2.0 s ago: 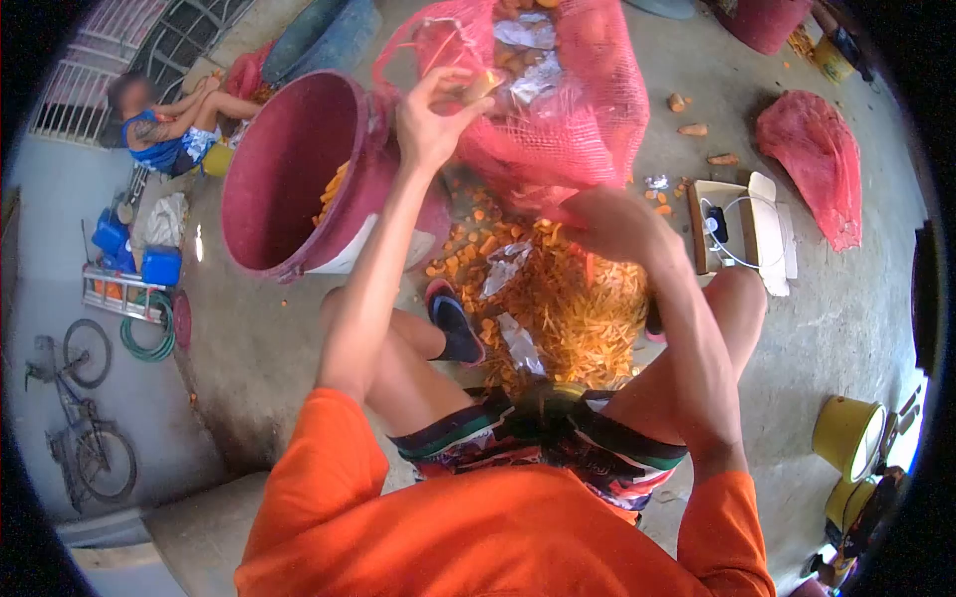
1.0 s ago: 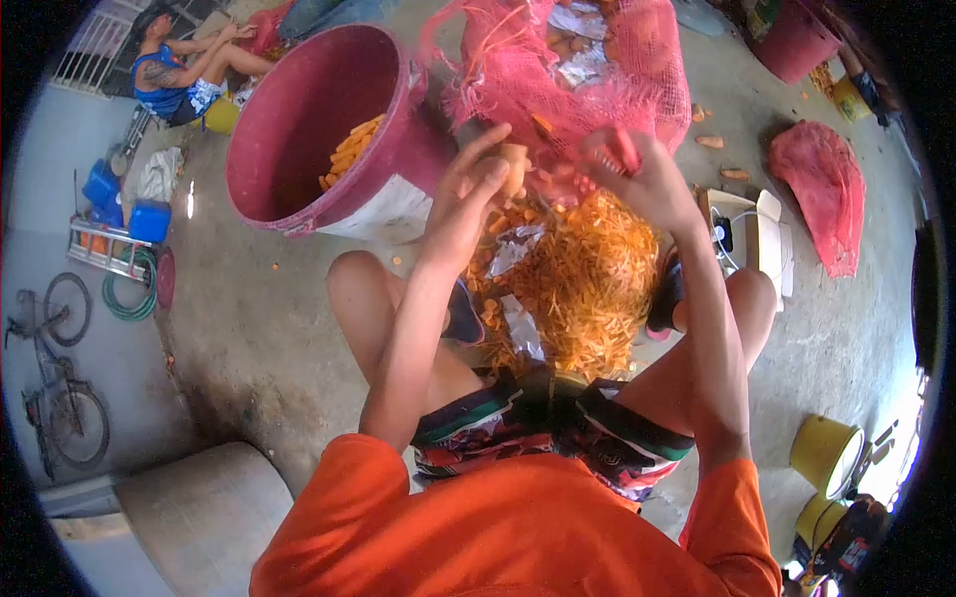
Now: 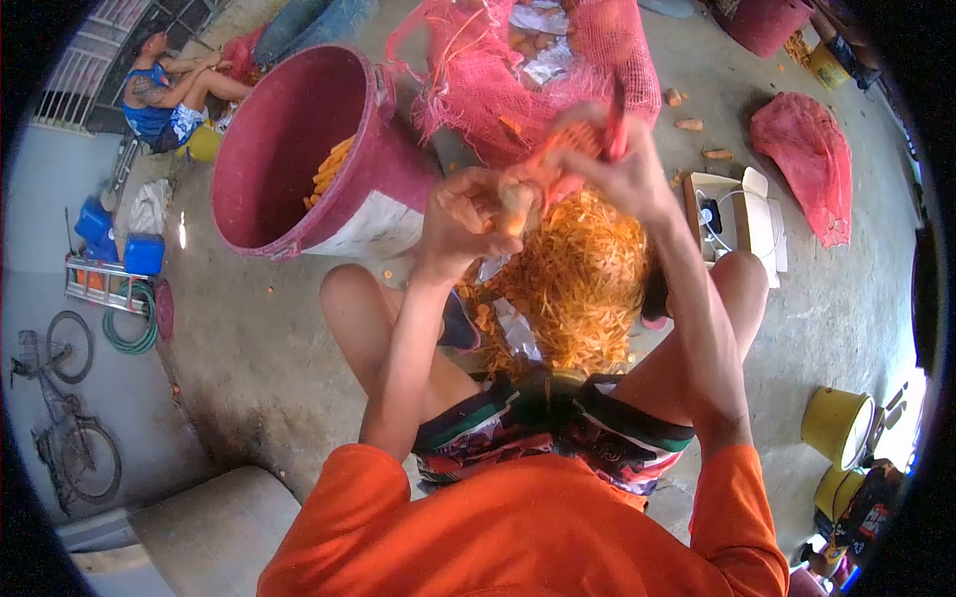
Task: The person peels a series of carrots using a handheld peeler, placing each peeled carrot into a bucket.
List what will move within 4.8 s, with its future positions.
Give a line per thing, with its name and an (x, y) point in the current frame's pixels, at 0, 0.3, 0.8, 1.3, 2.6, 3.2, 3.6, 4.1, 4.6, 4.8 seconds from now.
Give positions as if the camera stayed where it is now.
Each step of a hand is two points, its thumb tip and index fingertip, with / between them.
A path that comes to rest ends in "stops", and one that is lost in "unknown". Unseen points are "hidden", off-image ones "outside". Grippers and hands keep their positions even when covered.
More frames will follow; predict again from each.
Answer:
short carrot: (512, 209) (518, 211) (513, 207) (506, 197) (511, 205) (516, 211) (518, 204) (521, 201) (519, 214) (465, 187)
orange vegetable peeler: (553, 160) (554, 158) (547, 168) (561, 164) (581, 132) (551, 184) (565, 154) (577, 145) (562, 167) (560, 140)
red-handled knife: (617, 116) (629, 109) (632, 116) (648, 110) (663, 96) (640, 131) (655, 120) (674, 101) (645, 123) (638, 98)
left hand: (513, 249)/(507, 176) (518, 245)/(509, 174) (506, 244)/(505, 166) (499, 234)/(504, 163) (504, 247)/(505, 171) (520, 249)/(515, 172) (514, 245)/(514, 167) (514, 244)/(519, 166) (517, 253)/(513, 177) (418, 197)/(484, 159)
right hand: (553, 152)/(558, 128) (558, 164)/(560, 140) (553, 147)/(554, 125) (564, 155)/(564, 129) (582, 124)/(588, 105) (551, 171)/(556, 146) (568, 145)/(573, 121) (586, 126)/(592, 103) (563, 163)/(562, 138) (575, 129)/(579, 110)

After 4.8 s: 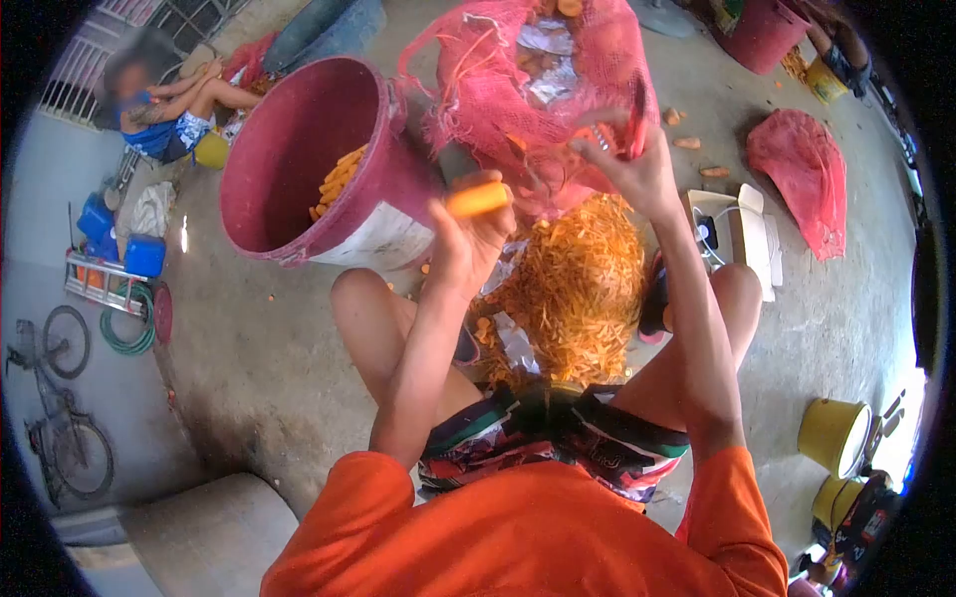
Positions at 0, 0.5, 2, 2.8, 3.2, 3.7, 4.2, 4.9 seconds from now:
long slender carrot: hidden hidden hidden (528, 301) (527, 228) (516, 182) (478, 203) (504, 231)
orange vegetable peeler: (565, 157) (523, 235) (583, 262) (629, 250) (606, 247) (563, 217) (544, 185) (516, 227)
red-handled knife: (638, 118) (509, 205) (544, 222) (624, 199) (620, 185) (568, 176) (574, 151) (559, 201)
crumpled white paper: (551, 82) (551, 82) (554, 78) (534, 241) (571, 263) (531, 243) stops
left hand: (433, 205)/(493, 172) (450, 179)/(477, 191) (550, 103)/(534, 77) (501, 315)/(534, 317) (522, 222)/(534, 205) (546, 177)/(534, 170) (468, 172)/(486, 164) (502, 181)/(512, 178)
right hand: (579, 147)/(583, 129) (526, 222)/(516, 193) (571, 238)/(571, 223) (624, 224)/(625, 205) (614, 212)/(619, 199) (568, 195)/(560, 179) (568, 175)/(578, 167) (534, 223)/(528, 200)

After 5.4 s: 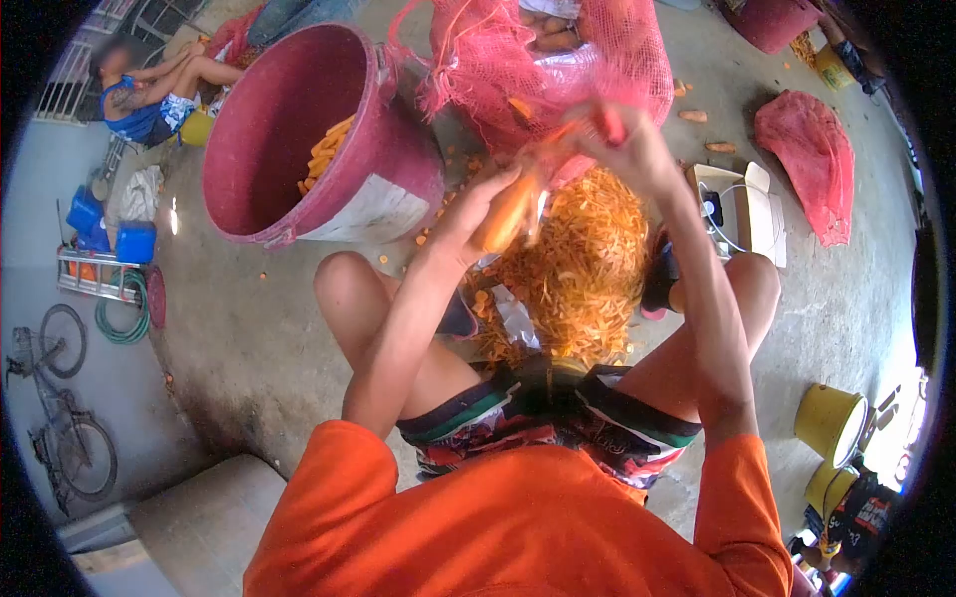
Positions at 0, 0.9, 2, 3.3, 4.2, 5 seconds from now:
orange vegetable peeler: (547, 154) (521, 222) (565, 151) (591, 138) (535, 216) (523, 227)
red-handled knife: (609, 124) (563, 189) (620, 128) (647, 101) (579, 188) (571, 199)
left hand: (506, 165)/(524, 161) (516, 161)/(527, 160) (520, 170)/(538, 172) (520, 171)/(528, 175) (516, 166)/(535, 165) (518, 160)/(544, 162)
right hand: (571, 139)/(566, 121) (552, 217)/(539, 194) (574, 151)/(570, 131) (591, 143)/(589, 125) (539, 216)/(532, 202) (532, 216)/(522, 193)

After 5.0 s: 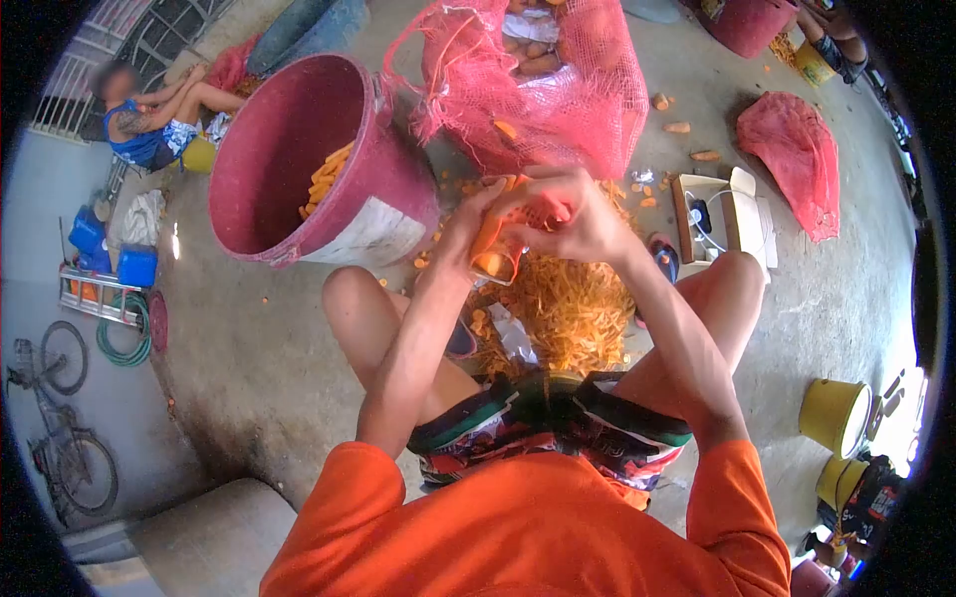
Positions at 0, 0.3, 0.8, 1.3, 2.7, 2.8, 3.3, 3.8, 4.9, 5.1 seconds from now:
long slender carrot: (491, 230) (495, 228) (502, 219) (501, 227) (496, 232) (504, 237) (521, 237) (517, 192) (489, 188) (489, 191)
orange vegetable peeler: (509, 236) (540, 172) (518, 216) (544, 174) (568, 147) (558, 169) (574, 172) (549, 215) (537, 233) (533, 235)
red-handled knife: (551, 207) (594, 143) (564, 180) (589, 156) (637, 103) (610, 124) (593, 140) (546, 171) (522, 196) (522, 203)
left hand: (504, 177)/(528, 177) (496, 180)/(517, 178) (504, 169)/(532, 169) (496, 187)/(515, 183) (503, 207)/(511, 188) (529, 234)/(518, 192) (521, 197)/(529, 197) (510, 180)/(521, 164) (515, 199)/(492, 179) (505, 201)/(481, 182)
right hand: (517, 226)/(506, 205) (544, 170)/(547, 154) (529, 201)/(532, 185) (546, 172)/(545, 158) (582, 133)/(581, 119) (557, 164)/(552, 146) (585, 160)/(584, 140) (548, 194)/(546, 167) (532, 216)/(523, 191) (532, 221)/(521, 193)

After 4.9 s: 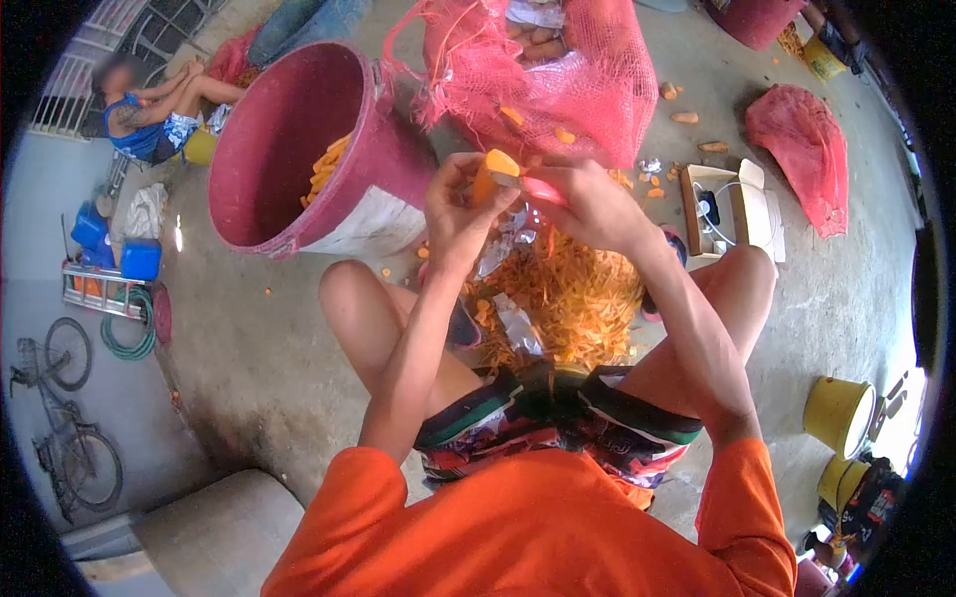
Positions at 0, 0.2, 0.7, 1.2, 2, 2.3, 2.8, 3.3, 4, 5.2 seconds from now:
long slender carrot: (493, 176) (492, 179) (337, 168) hidden hidden hidden hidden hidden hidden hidden
large thick carrot: hidden hidden hidden hidden (415, 38) (474, 143) (508, 174) (499, 181) (507, 199) (513, 214)
orange vegetable peeler: (542, 224) (539, 225) (594, 231) (597, 253) (605, 240) (566, 192) (556, 180) (545, 167) (524, 213) (560, 148)
red-handled knife: (527, 185) (527, 192) (573, 187) (556, 208) (573, 185) (559, 148) (573, 139) (589, 123) (574, 166) (622, 114)
left hand: (520, 188)/(496, 167) (509, 190)/(484, 170) (298, 170)/(343, 131) (555, 47)/(531, 44) (395, 17)/(414, 15) (478, 117)/(486, 110) (530, 182)/(514, 155) (490, 136)/(508, 128) (505, 150)/(518, 142) (521, 172)/(545, 169)
right hand: (537, 206)/(528, 179) (538, 211)/(526, 182) (578, 202)/(584, 188) (572, 219)/(582, 215) (588, 204)/(594, 191) (557, 167)/(561, 152) (569, 149)/(585, 152) (552, 177)/(548, 151) (539, 192)/(532, 176) (568, 149)/(564, 134)

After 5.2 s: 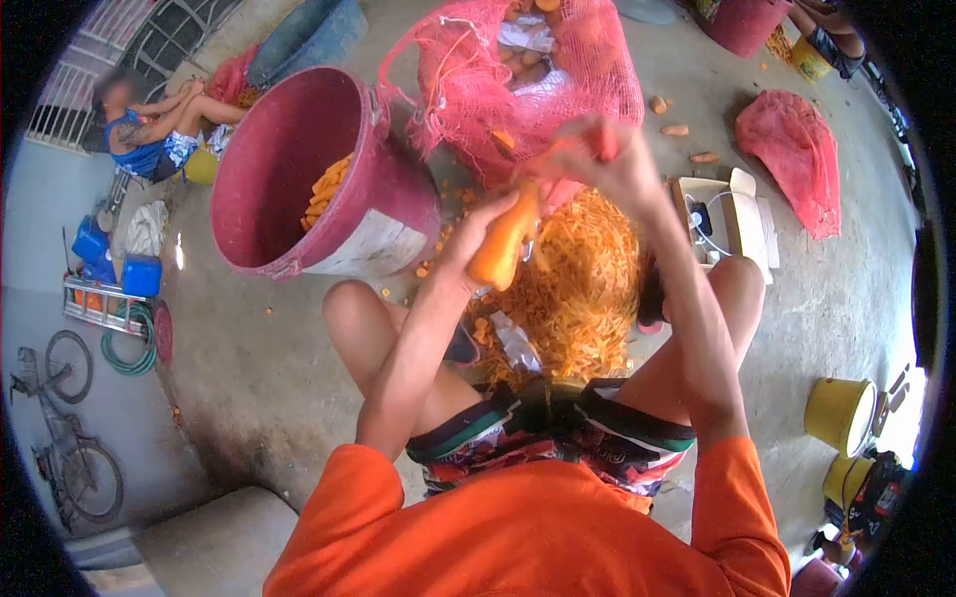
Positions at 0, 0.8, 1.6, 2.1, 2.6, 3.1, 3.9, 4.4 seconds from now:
large thick carrot: (505, 236) (498, 233) (497, 229) (497, 235) (498, 230) (504, 233) (506, 226) (505, 207)
orange vegetable peeler: (548, 172) (568, 157) (531, 204) (537, 186) (564, 157) (518, 240) (517, 233) (524, 214)
red-handled knife: (606, 136) (629, 115) (578, 171) (588, 160) (627, 114) (574, 183) (569, 173) (577, 161)
left hand: (512, 196)/(535, 192) (501, 187)/(521, 185) (500, 186)/(522, 181) (502, 185)/(525, 183) (497, 184)/(516, 182) (503, 179)/(521, 175) (502, 181)/(518, 178) (499, 165)/(518, 163)
right hand: (556, 172)/(552, 157) (574, 149)/(572, 134) (531, 206)/(525, 186) (539, 191)/(537, 169) (568, 148)/(569, 126) (539, 199)/(532, 175) (527, 216)/(521, 193) (530, 194)/(528, 173)

